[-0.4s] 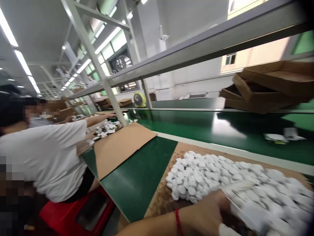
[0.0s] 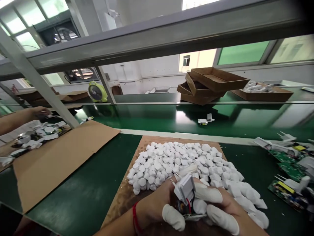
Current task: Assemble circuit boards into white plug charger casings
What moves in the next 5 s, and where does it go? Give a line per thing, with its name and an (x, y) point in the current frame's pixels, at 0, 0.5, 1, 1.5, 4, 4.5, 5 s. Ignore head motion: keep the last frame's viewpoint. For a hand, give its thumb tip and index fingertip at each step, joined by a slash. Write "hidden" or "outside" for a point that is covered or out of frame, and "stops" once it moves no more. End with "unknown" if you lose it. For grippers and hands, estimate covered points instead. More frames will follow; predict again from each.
green circuit board with white plug: (189, 200) (193, 228) (179, 231) (154, 159) (147, 125) stops
green circuit board with white plug: hidden hidden hidden hidden (292, 187) (286, 185) (294, 152)
white putty lump: (199, 206) (203, 220) outside (170, 164) hidden hidden hidden
left hand: outside/(206, 172) outside/(211, 182) outside/(208, 198) (163, 157)/(174, 161) (244, 149)/(238, 143) (294, 210)/(272, 189) outside/(295, 161)
right hand: (208, 211)/(196, 192) outside/(196, 220) outside/(199, 229) unknown

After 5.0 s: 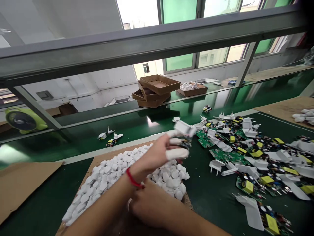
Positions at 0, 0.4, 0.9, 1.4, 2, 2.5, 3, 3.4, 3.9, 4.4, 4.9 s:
green circuit board with white plug: (183, 138) (110, 168) (114, 193) (114, 197) (114, 203) (115, 215) (111, 222) (109, 222) (108, 220) (111, 219) (114, 219)
white putty lump: hidden hidden (126, 196) (127, 201) (126, 203) (122, 217) (120, 224) (121, 224) (121, 218) (123, 218) (120, 220)
left hand: (192, 154)/(189, 142) (105, 175)/(115, 155) (113, 223)/(124, 182) (110, 229)/(125, 184) outside/(127, 184) outside/(131, 173) outside/(136, 202) outside/(135, 204) outside/(129, 221) outside/(130, 218) outside/(123, 224)
right hand: (128, 209)/(128, 206) (145, 186)/(141, 192) (127, 200)/(124, 189) (127, 203)/(126, 194) (126, 203)/(127, 195) (118, 217)/(127, 169) (118, 229)/(115, 195) (119, 224)/(116, 206) (119, 222)/(117, 192) (116, 228)/(116, 196) (113, 230)/(112, 205)

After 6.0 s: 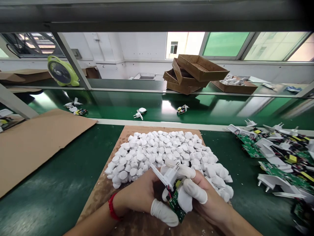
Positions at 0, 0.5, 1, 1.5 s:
green circuit board with white plug: (177, 198) (176, 198) (170, 202) (170, 201)
left hand: outside/(193, 197) outside/(194, 181) outside/(197, 173) unknown
right hand: (184, 182)/(170, 187) (185, 176)/(165, 167) (185, 200)/(165, 160) (185, 206)/(168, 160)

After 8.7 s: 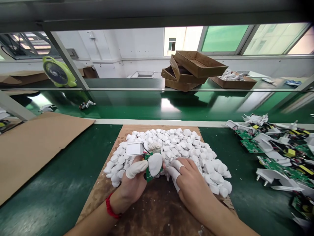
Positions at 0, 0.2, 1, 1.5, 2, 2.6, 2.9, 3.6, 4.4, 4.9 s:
green circuit board with white plug: hidden (152, 168) (155, 171) (155, 170) (156, 172) (159, 173) (160, 173) (160, 173) (160, 174) (160, 179)
white putty lump: hidden (157, 169) (161, 172) (161, 172) (162, 174) (164, 177) (165, 176) (165, 176) (165, 177) (168, 184)
right hand: (184, 182)/(171, 183) (186, 180)/(180, 184) (179, 180)/(180, 186) (178, 180)/(178, 184) (185, 181)/(179, 184) (178, 177)/(182, 188) (184, 193)/(182, 194) (184, 181)/(182, 191) (190, 184)/(192, 194) (192, 181)/(190, 188)

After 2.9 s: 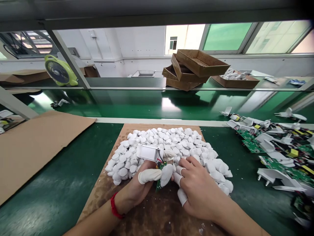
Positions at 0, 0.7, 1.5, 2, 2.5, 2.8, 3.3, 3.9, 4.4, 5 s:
green circuit board with white plug: (161, 171) (161, 172) (162, 172) (162, 177) (166, 172) (172, 187) (173, 190) (174, 189) (174, 196) (173, 196)
white putty lump: (166, 174) (166, 175) (167, 175) (169, 182) hidden hidden hidden hidden hidden hidden
white putty lump: hidden hidden hidden hidden hidden hidden (192, 155) (184, 165) (183, 185) (182, 185)
left hand: (163, 174)/(159, 173) (167, 174)/(173, 172) (168, 173)/(177, 167) (167, 182)/(169, 177) (175, 185)/(174, 160) (183, 204)/(182, 174) (181, 209)/(185, 160) (181, 208)/(185, 163) (187, 228)/(187, 166) (190, 233)/(183, 163)
right hand: (185, 191)/(182, 193) (185, 180)/(183, 190) (191, 183)/(193, 192) (193, 180)/(191, 187) (193, 165)/(187, 171) (192, 163)/(184, 164) (193, 156)/(190, 153) (186, 168)/(180, 166) (186, 190)/(183, 185) (182, 191)/(176, 179)

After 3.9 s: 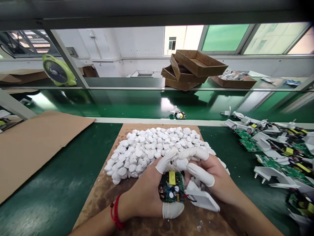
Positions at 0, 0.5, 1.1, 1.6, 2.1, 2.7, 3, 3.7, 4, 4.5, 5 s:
green circuit board with white plug: (173, 187) (172, 194) (171, 194) (174, 209) (168, 207) (174, 191) (173, 197) (174, 203) (173, 204) (174, 208) (169, 182)
white putty lump: (182, 164) (181, 183) (181, 182) (188, 205) (180, 198) hidden hidden (186, 197) (186, 199) (187, 204) (177, 175)
left hand: (179, 205)/(184, 161) (185, 224)/(185, 164) (188, 228)/(182, 162) outside/(189, 163) unknown
right hand: (184, 167)/(178, 164) (184, 188)/(181, 182) (180, 189)/(174, 177) outside/(181, 200) (192, 235)/(171, 217) (185, 201)/(178, 187) (186, 203)/(176, 187) (190, 217)/(174, 202) (196, 207)/(168, 197) (196, 203)/(172, 173) (180, 173)/(177, 166)

